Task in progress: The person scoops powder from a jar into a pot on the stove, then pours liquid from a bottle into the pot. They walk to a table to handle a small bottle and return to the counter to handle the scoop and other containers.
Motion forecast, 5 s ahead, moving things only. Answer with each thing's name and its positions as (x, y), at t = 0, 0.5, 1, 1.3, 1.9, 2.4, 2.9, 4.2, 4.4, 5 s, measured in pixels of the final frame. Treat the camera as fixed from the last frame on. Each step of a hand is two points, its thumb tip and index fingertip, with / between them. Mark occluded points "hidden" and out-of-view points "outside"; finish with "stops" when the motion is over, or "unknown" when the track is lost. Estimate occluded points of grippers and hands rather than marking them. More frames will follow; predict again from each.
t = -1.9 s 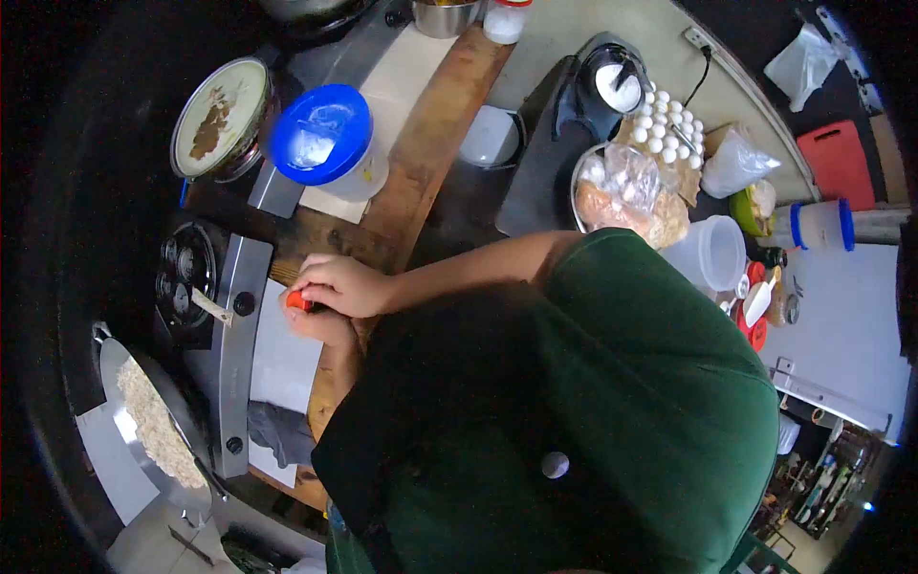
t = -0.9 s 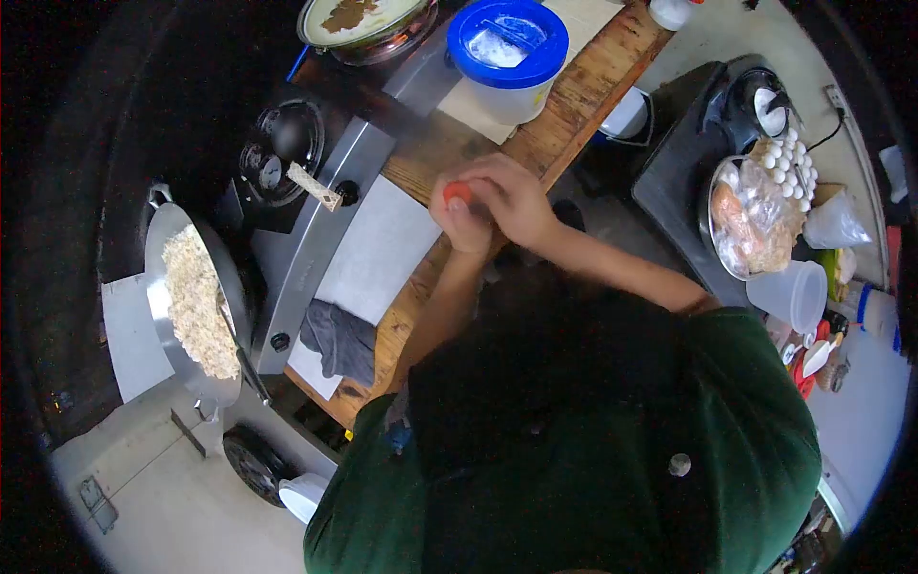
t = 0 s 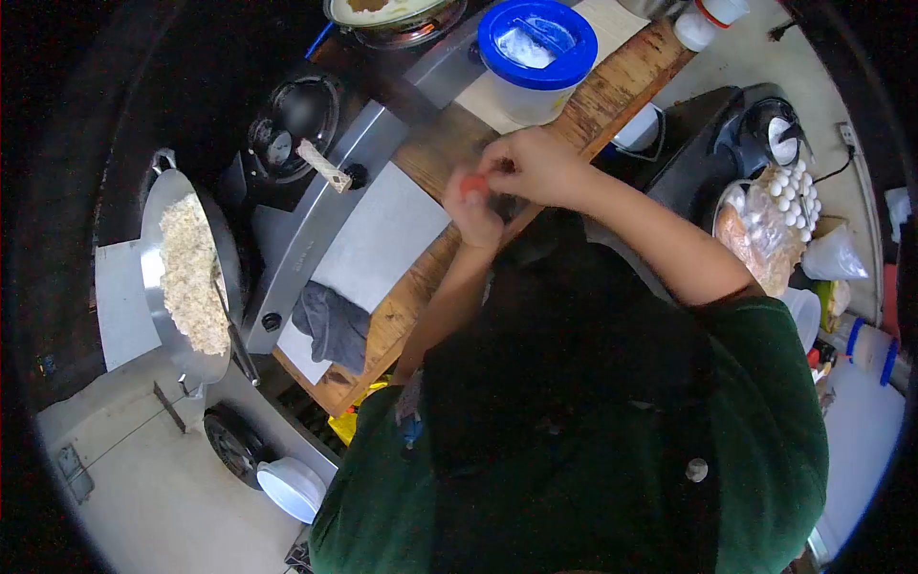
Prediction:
dark sauce bottle with red cap: (479, 191) (483, 207) (491, 227) (506, 232) (622, 269) (592, 266) (552, 240) (540, 400) (707, 485) (786, 486)
left hand: (473, 186)/(482, 176) (473, 194)/(488, 181) (482, 221)/(478, 199) (487, 204)/(494, 197) (525, 204)/(521, 202) (505, 181)/(489, 189) (446, 166)/(434, 152) (595, 548)/(572, 509) outside unknown
right hand: (490, 181)/(488, 171) (492, 191)/(484, 180) (505, 204)/(494, 188) (506, 204)/(502, 194) (638, 260)/(639, 239) (756, 338)/(757, 327) (769, 342)/(766, 333) unknown

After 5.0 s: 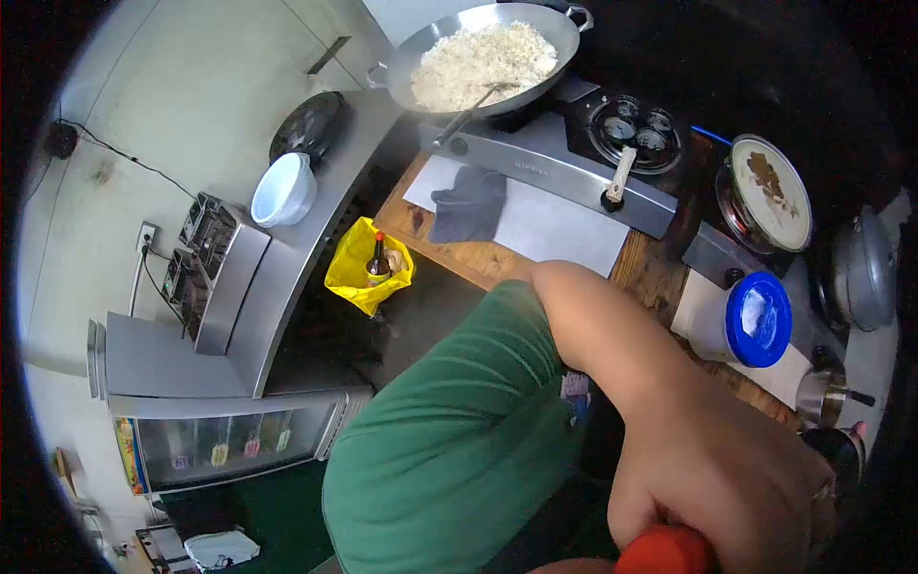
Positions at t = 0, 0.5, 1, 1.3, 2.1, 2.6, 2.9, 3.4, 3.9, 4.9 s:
dark sauce bottle with red cap: (688, 545) (703, 536) (707, 521) (800, 329) (671, 310) (669, 311) (674, 322) (588, 332) (588, 332) (637, 359)
left hand: outside outside (684, 539)/(741, 562) (770, 362)/(774, 335) (667, 316)/(683, 301) (680, 307)/(677, 295) (681, 331)/(679, 319) (588, 266)/(601, 277) (385, 281)/(386, 281) (670, 338)/(682, 327)

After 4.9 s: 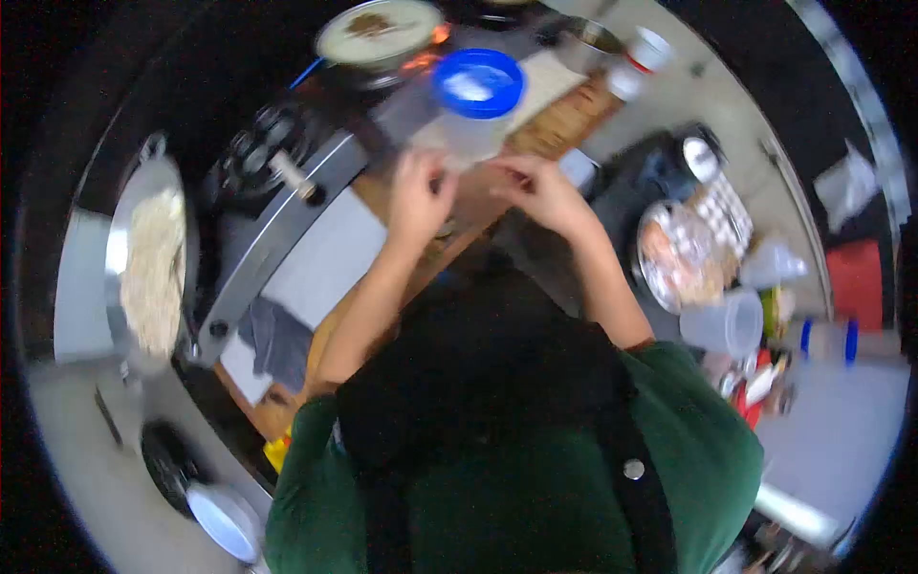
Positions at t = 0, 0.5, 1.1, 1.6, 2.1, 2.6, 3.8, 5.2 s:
dark sauce bottle with red cap: (439, 208) (499, 214) (524, 220) (527, 206) (531, 206) (461, 208) (392, 116) (373, 41)
white plastic scoop with yellow measuring end: (762, 382) (762, 382) (772, 380) (774, 393) (788, 376) (758, 334) (557, 29) (437, 17)
left hand: (445, 173)/(440, 157) (458, 149)/(441, 148) (467, 151)/(454, 149) (476, 156)/(455, 158) (468, 139)/(454, 147) (412, 182)/(400, 167) (387, 118)/(372, 122) (384, 46)/(370, 56)
right hand: (498, 186)/(493, 156) (662, 251)/(663, 235) (767, 387)/(770, 404) (765, 394)/(759, 403) (765, 385)/(766, 392) (741, 342)/(743, 342) (603, 28)/(594, 31) outside/(456, 1)

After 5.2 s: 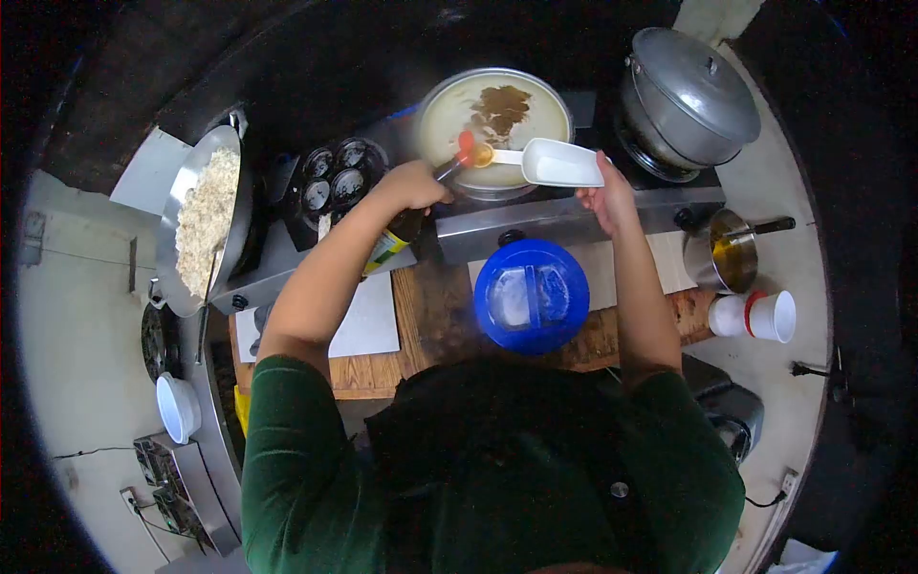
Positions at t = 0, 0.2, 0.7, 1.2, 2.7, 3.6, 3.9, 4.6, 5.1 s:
dark sauce bottle with red cap: (407, 220) (407, 215) (407, 209) (409, 208) (410, 256) (380, 340) (367, 351) (385, 364) (394, 365)
white plastic scoop with yellow measuring end: (552, 162) (551, 164) (552, 167) (554, 167) (553, 164) (441, 204) (416, 233) (442, 251) outside
left hand: (450, 194)/(432, 194) (446, 193)/(429, 192) (443, 191)/(429, 187) (444, 188)/(432, 184) (454, 208)/(435, 215) (393, 329)/(386, 319) (349, 340)/(360, 313) (361, 323)/(376, 314) (397, 346)/(391, 325)
right hand: (601, 149)/(582, 159) (601, 152)/(582, 159) (602, 157)/(583, 164) (601, 158)/(584, 164) (599, 164)/(582, 164) (454, 248)/(424, 216) (407, 283)/(401, 250) (450, 322)/(474, 303) outside

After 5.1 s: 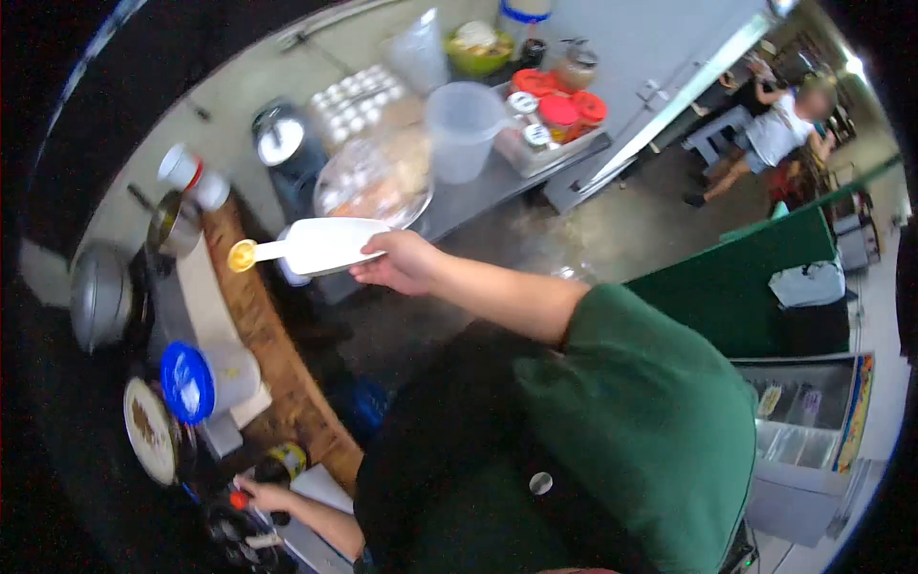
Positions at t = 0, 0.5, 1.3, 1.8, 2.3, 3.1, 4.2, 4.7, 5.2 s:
dark sauce bottle with red cap: (273, 471) (412, 338) (489, 166) (486, 163) (483, 160) (487, 154) (486, 151) (480, 136) (520, 90)
white plastic scoop with yellow measuring end: (323, 245) (583, 151) (646, 142) (580, 121) (563, 93) stops
left hand: (237, 471)/(239, 478) (353, 304)/(340, 322) (488, 132)/(483, 137) (489, 151)/(471, 138) (488, 152)/(470, 142) (493, 149)/(477, 136) (479, 148)/(469, 129) (426, 138)/(435, 124) (403, 79)/(407, 69)
right hand: (365, 245)/(350, 237) (612, 170)/(603, 162) (665, 150)/(656, 147) (601, 136)/(596, 134) (583, 99)/(586, 96) (785, 86)/(783, 79) (779, 76)/(774, 80) (487, 134)/(478, 114) (529, 84)/(532, 75)

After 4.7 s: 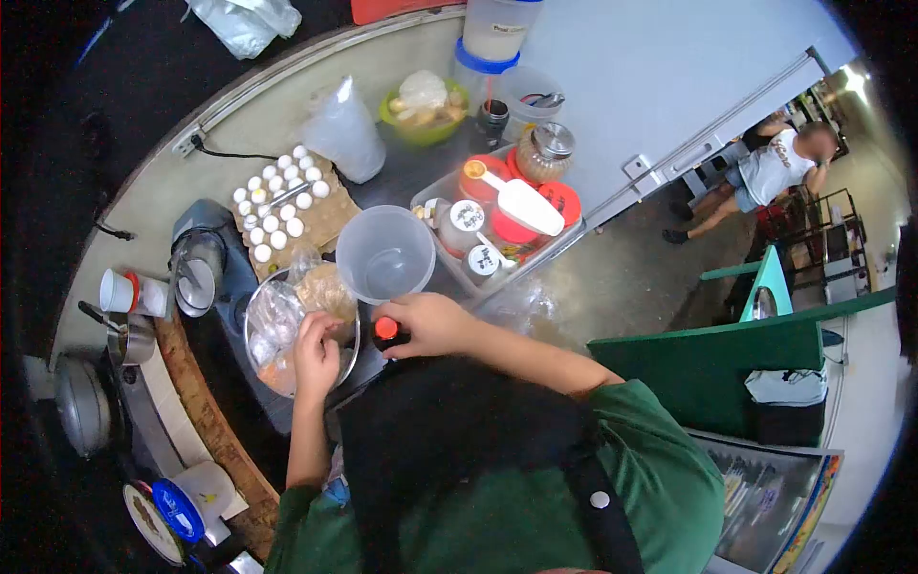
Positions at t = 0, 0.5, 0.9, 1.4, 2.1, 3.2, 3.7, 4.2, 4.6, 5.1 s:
dark sauce bottle with red cap: (390, 336) (427, 318) (494, 204) (385, 61) (344, 95) (352, 82) stops
white plastic scoop with yellow measuring end: (524, 204) (524, 204) (524, 204) (524, 204) (524, 204) (524, 204) (524, 204) (524, 204) (503, 196) (544, 211)
small metal spoon: (287, 197) (287, 197) (287, 197) (287, 197) (287, 197) (298, 190) (375, 307) (328, 509) (313, 472) (436, 227)
left hand: (327, 338)/(336, 319) (289, 254)/(291, 238) (341, 99)/(326, 74) (355, 113)/(352, 97) (342, 104)/(337, 87) (294, 190)/(294, 183) (355, 318)/(362, 291) (339, 523)/(328, 514) (335, 489)/(322, 476) (477, 260)/(471, 233)
right hand: (395, 348)/(383, 313) (435, 320)/(441, 302) (509, 122)/(521, 116) outside/(408, 1) (327, 68)/(345, 66) (515, 258)/(511, 243) (468, 321)/(454, 280) (436, 289)/(437, 252) (522, 226)/(544, 191) (582, 229)/(577, 213)

